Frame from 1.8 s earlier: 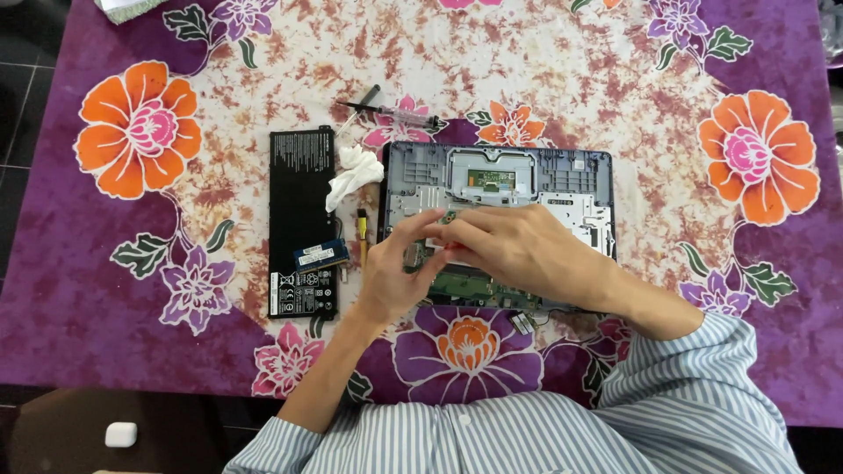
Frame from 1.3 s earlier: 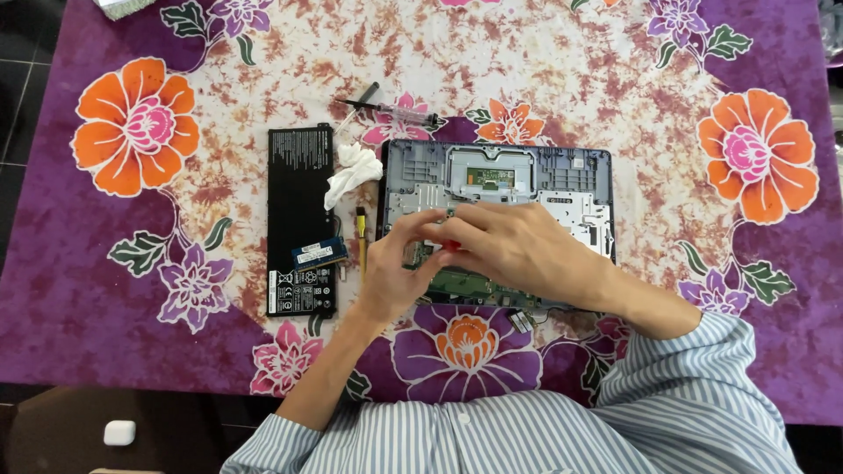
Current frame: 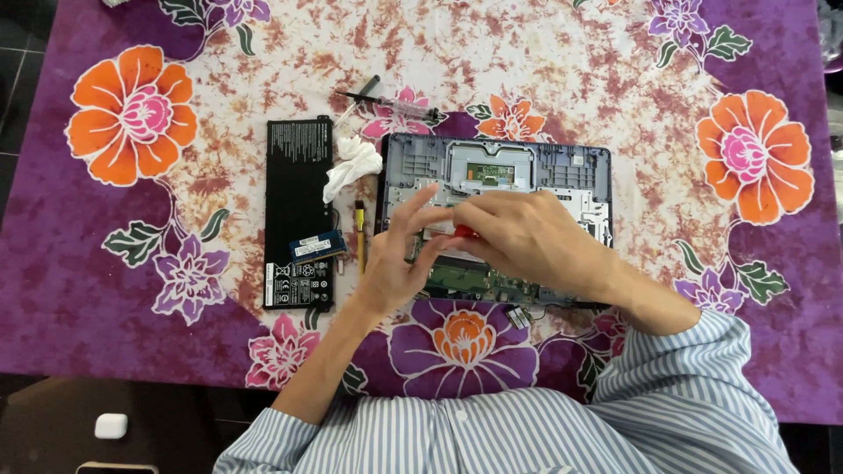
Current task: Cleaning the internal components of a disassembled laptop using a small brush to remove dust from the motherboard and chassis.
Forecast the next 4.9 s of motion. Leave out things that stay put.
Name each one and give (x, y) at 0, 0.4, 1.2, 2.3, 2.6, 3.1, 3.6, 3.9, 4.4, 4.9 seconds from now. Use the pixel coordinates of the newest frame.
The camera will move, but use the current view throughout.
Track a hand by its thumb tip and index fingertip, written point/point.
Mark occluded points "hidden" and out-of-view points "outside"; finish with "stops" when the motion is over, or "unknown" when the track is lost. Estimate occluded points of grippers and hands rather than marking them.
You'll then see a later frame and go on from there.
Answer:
red-handled screwdriver: (464, 233) (484, 192) (469, 202) (468, 204) (466, 205) (472, 192) (469, 206) (467, 210) (467, 212) (456, 215)
left hand: (447, 235)/(435, 188) (406, 226)/(416, 198) (422, 223)/(422, 211) (425, 223)/(426, 221) (425, 225)/(425, 225) (416, 220)/(416, 219) (400, 215)/(402, 211) (403, 217)/(404, 211) (403, 219)/(403, 214) (394, 216)/(396, 207)
right hand: (450, 239)/(460, 232) (484, 193)/(478, 176) (469, 206)/(466, 190) (466, 207)/(464, 195) (466, 209)/(466, 197) (475, 193)/(472, 180) (478, 207)/(476, 191) (475, 209)/(473, 194) (474, 213)/(475, 198) (464, 222)/(463, 208)

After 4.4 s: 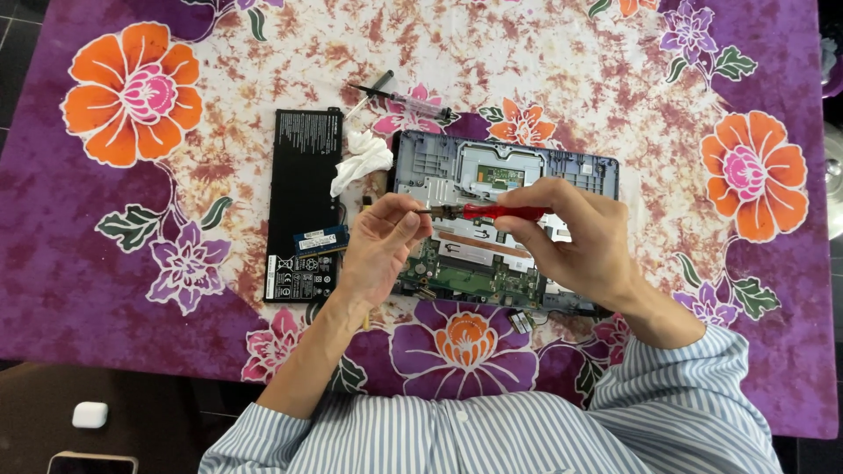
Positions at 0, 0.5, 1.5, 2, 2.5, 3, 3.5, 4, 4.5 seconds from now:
red-handled screwdriver: (486, 212) (474, 215) (509, 215) (505, 218) (499, 223) (512, 221) stops
left hand: (417, 216)/(417, 210) (407, 212)/(409, 203) (446, 233)/(460, 217) (448, 231)/(461, 220) (480, 237)/(476, 194) (519, 229)/(522, 174) (519, 233)/(504, 176) stops
right hand: (498, 213)/(500, 198) (487, 222)/(488, 208) (509, 221)/(523, 219) (506, 225)/(515, 220) (486, 221)/(528, 226) (510, 229)/(520, 225) (506, 229)/(523, 229) (502, 232)/(521, 229) (511, 230)/(530, 233)

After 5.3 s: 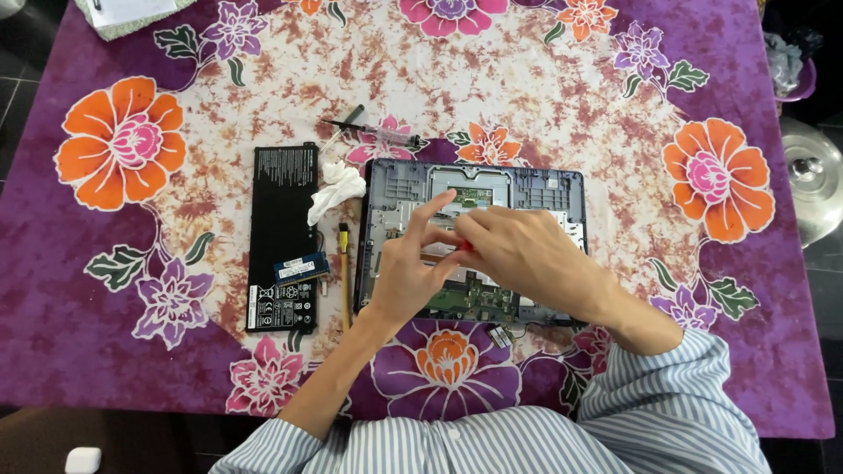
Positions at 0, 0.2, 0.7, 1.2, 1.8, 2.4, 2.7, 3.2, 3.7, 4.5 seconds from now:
left hand: (469, 255)/(450, 195) (469, 251)/(455, 192) (471, 255)/(458, 198) (471, 252)/(462, 198) (473, 254)/(466, 207) (473, 253)/(466, 208) (478, 252)/(467, 203) (470, 251)/(461, 200) (477, 255)/(463, 205) (474, 251)/(471, 240)

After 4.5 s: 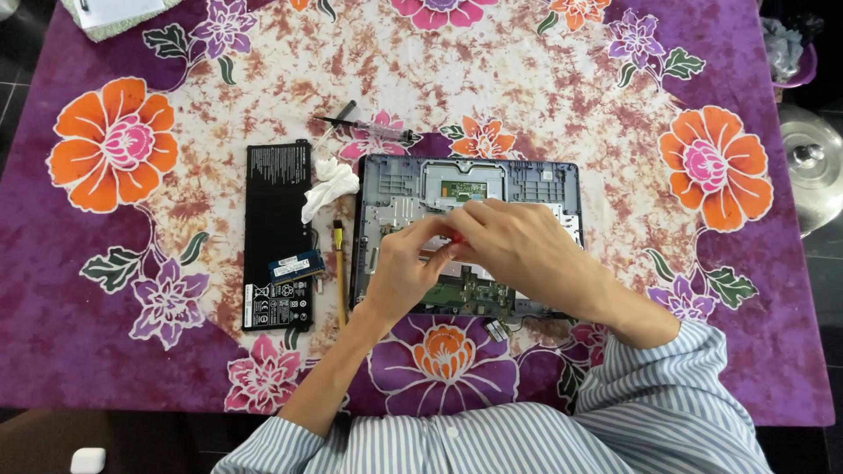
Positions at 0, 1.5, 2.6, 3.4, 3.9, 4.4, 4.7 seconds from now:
left hand: (465, 243)/(462, 232) (464, 245)/(458, 199) (469, 249)/(461, 228) (465, 245)/(441, 186) (463, 243)/(448, 187) (472, 251)/(464, 217) (468, 246)/(467, 230)

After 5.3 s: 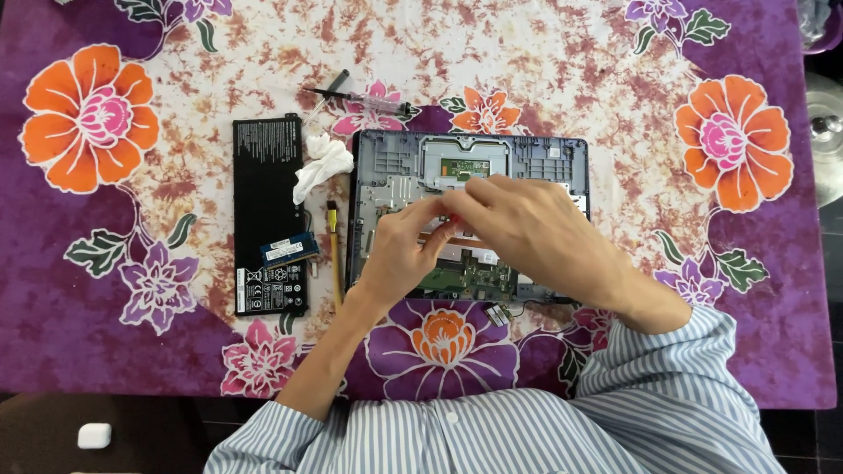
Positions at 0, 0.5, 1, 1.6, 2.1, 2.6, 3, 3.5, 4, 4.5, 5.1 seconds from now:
red-handled screwdriver: (456, 219) (460, 218) (462, 219) (464, 218) (453, 220) (453, 219) (383, 227) (257, 229) (264, 229) (275, 236) (285, 238)
blue RAM module: (288, 249) (288, 249) (288, 249) (288, 249) (288, 249) (288, 249) (288, 249) (288, 249) (298, 250) (338, 235) (417, 252)
left hand: (458, 223)/(461, 209) (463, 225)/(467, 210) (467, 227)/(463, 216) (468, 227)/(465, 208) (458, 225)/(459, 208) (457, 225)/(460, 207) (391, 234)/(390, 223) (271, 235)/(259, 236) (276, 235)/(267, 236) (288, 238)/(268, 232) (401, 256)/(396, 239)
right hand: (449, 221)/(471, 223) (454, 219)/(477, 223) (450, 224)/(476, 221) (454, 223)/(484, 224) (447, 226)/(462, 222) (455, 221)/(459, 223) (413, 232)/(399, 207) (306, 268)/(317, 263) (317, 260)/(310, 239) (361, 246)/(355, 220) (434, 260)/(433, 239)

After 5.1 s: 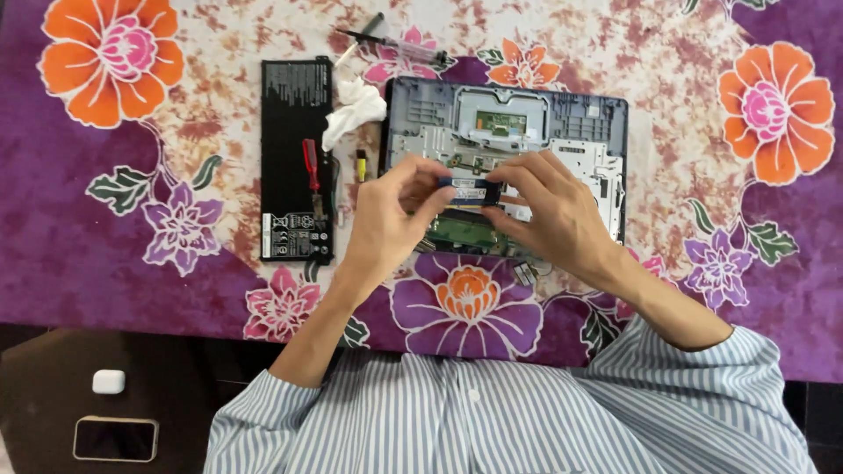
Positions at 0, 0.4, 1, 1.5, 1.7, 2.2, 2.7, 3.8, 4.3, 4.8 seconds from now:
blue RAM module: (470, 191) (485, 198) (528, 220) (524, 192) (523, 192) (555, 175) (587, 164) (473, 210) (472, 205) (470, 204)
green motherboard with copper heat pipe: (472, 215) (472, 215) (472, 215) (485, 202) (484, 203) (488, 203) (492, 201) (481, 182) stops
left hand: (457, 191)/(451, 175) (484, 168)/(472, 164) (460, 197)/(466, 168) (454, 251)/(465, 178) (453, 249)/(465, 173) (453, 254)/(463, 163) (455, 258)/(454, 162) (446, 228)/(446, 147) (453, 228)/(446, 148) (459, 232)/(447, 148)
right hand: (485, 202)/(487, 178) (515, 212)/(488, 202) (535, 216)/(521, 214) (532, 190)/(524, 186) (530, 191)/(524, 187) (559, 174)/(555, 171) (591, 169)/(579, 148) (484, 230)/(479, 231) (482, 225)/(480, 225) (486, 224)/(476, 222)

